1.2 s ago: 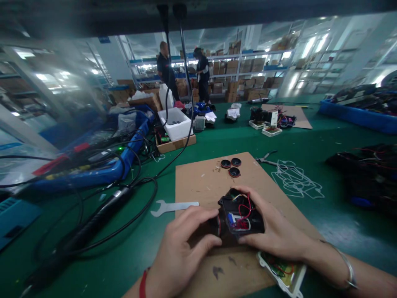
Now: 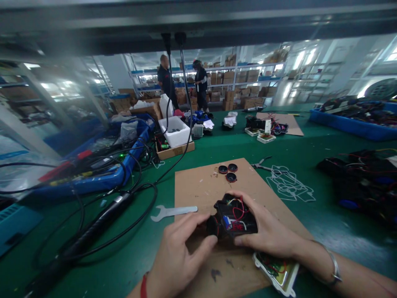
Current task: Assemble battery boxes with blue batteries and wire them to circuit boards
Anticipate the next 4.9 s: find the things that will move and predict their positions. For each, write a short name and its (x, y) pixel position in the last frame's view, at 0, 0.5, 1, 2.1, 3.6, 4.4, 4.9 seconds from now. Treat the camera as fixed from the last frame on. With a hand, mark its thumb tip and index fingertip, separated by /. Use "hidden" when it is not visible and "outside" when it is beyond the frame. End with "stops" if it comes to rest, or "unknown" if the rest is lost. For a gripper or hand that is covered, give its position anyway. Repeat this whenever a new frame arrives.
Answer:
black battery box with blue battery: (236, 219) (234, 219) (234, 217) (234, 219) (239, 211) (248, 208) (251, 222)
round black cap: (212, 226) (212, 225) (212, 227) (212, 226) (218, 215) (229, 216) hidden
silver open-end wrench: (174, 212) (174, 212) (174, 212) (174, 212) (185, 231) (210, 224) (208, 246)
left hand: (211, 235)/(214, 218) (212, 235)/(212, 217) (209, 236)/(214, 214) (209, 234)/(211, 212) (194, 231)/(195, 227) (195, 232)/(209, 223) (212, 254)/(209, 257)
right hand: (237, 243)/(228, 196) (237, 241)/(228, 195) (236, 238)/(228, 193) (236, 240)/(230, 194) (241, 225)/(238, 186) (248, 219)/(236, 186) (257, 235)/(232, 190)

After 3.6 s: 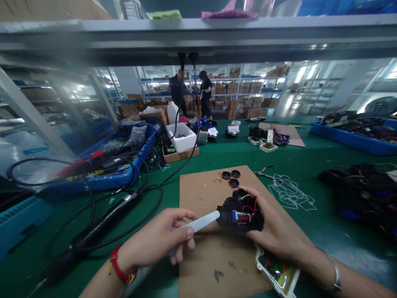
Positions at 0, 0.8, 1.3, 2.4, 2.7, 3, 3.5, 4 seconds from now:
black battery box with blue battery: (242, 214) (250, 211) (253, 224) (240, 219) (235, 227) (226, 216) (222, 206) (244, 217)
round black cap: (222, 217) (233, 218) hidden hidden hidden hidden hidden hidden
silver open-end wrench: (194, 226) (215, 223) (214, 243) (180, 220) (180, 220) (180, 220) (180, 220) hidden
left hand: (201, 228)/(201, 227) (200, 232)/(213, 225) (216, 252)/(213, 256) (222, 237)/(216, 200) (220, 237)/(220, 210) (217, 227)/(211, 205) (218, 216)/(204, 197) (213, 194)/(219, 188)
right hand: (244, 227)/(241, 190) (251, 222)/(240, 190) (259, 237)/(236, 193) (243, 235)/(234, 190) (245, 250)/(235, 194) (252, 210)/(241, 208) (248, 220)/(237, 191) (244, 237)/(239, 204)

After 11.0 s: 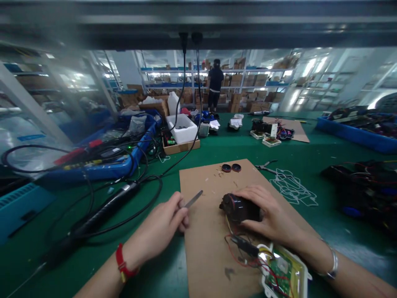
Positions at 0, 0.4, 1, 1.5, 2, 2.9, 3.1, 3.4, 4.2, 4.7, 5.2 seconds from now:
black battery box with blue battery: (241, 209) (241, 214) (247, 221) (245, 221) (247, 217) (238, 201) (236, 205) (238, 203) (233, 196) stops
round black cap: (227, 205) (226, 209) (230, 217) (227, 219) (233, 213) hidden hidden hidden hidden hidden hidden
silver open-end wrench: (187, 205) (203, 228) (217, 217) (219, 219) (221, 212) (204, 196) (176, 203) stops
white lid with green circuit board: (283, 273) (283, 273) (283, 273) (283, 273) (283, 273) (283, 273) (283, 273) (283, 273) (265, 268) stops
left hand: (188, 209)/(186, 213) (210, 227)/(213, 224) (205, 226)/(205, 235) (220, 223)/(209, 240) (225, 216)/(217, 222) (205, 195)/(207, 190) (222, 204)/(237, 186) (226, 211)/(232, 193) (221, 210)/(228, 193) (210, 211)/(217, 192) (205, 205)/(213, 187)
right hand: (243, 218)/(235, 198) (243, 218)/(232, 200) (248, 233)/(233, 204) (247, 238)/(232, 208) (251, 234)/(239, 201) (245, 194)/(239, 189) (246, 194)/(239, 188) (253, 186)/(246, 179) outside/(295, 251) (324, 292)/(324, 267) outside/(334, 277)

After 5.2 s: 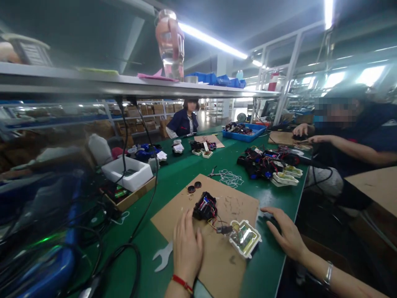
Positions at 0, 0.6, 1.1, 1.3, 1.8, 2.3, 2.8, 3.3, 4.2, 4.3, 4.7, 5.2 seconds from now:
white lid with green circuit board: (244, 238) (244, 238) (244, 238) (244, 238) (244, 238) (244, 238) (242, 240) (244, 236) (254, 241) stops
thin white gasket loop: hidden (225, 174) (227, 162) (235, 178) (240, 202) (269, 228) (249, 243) (250, 235) (225, 224) (224, 221) (215, 210) (211, 200)
left hand: (194, 229)/(193, 210) (190, 229)/(187, 214) (191, 225)/(187, 213) (194, 225)/(188, 212) (194, 225)/(190, 212) (275, 227)/(263, 205) (240, 260)/(242, 255) (237, 247)/(235, 247) (219, 230)/(218, 235) (221, 226)/(219, 232) (211, 215)/(212, 219) (206, 206)/(205, 207)
right hand: (268, 223)/(263, 213) (223, 166)/(223, 164) (229, 155)/(228, 157) (240, 181)/(240, 180) (241, 197)/(241, 198) (265, 210)/(266, 212) (264, 231)/(263, 234) (258, 217)/(261, 219) (230, 212)/(232, 215) (229, 212)/(231, 213) (220, 203)/(222, 204) (216, 192)/(215, 191)

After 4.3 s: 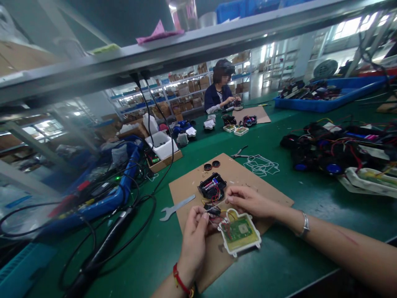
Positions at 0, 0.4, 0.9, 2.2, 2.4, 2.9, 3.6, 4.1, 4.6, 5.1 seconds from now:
thin white gasket loop: (217, 209) (214, 194) (215, 183) (214, 187) stops
left hand: (209, 212)/(209, 217) (207, 197)/(208, 201) (207, 186)/(206, 188) (201, 181)/(201, 183) (202, 180)/(202, 179) (196, 184)/(205, 182) (204, 204)/(214, 198) (205, 205)/(219, 198) (210, 202)/(225, 189) (211, 202)/(226, 190)
right hand: (227, 201)/(230, 203) (223, 188)/(225, 190) (224, 175)/(225, 173) (218, 173)/(219, 173) (218, 172)/(220, 172) (217, 173)/(219, 173) (218, 173)/(219, 174) (218, 173)/(219, 173) (218, 173)/(219, 173) (225, 185)/(223, 177)

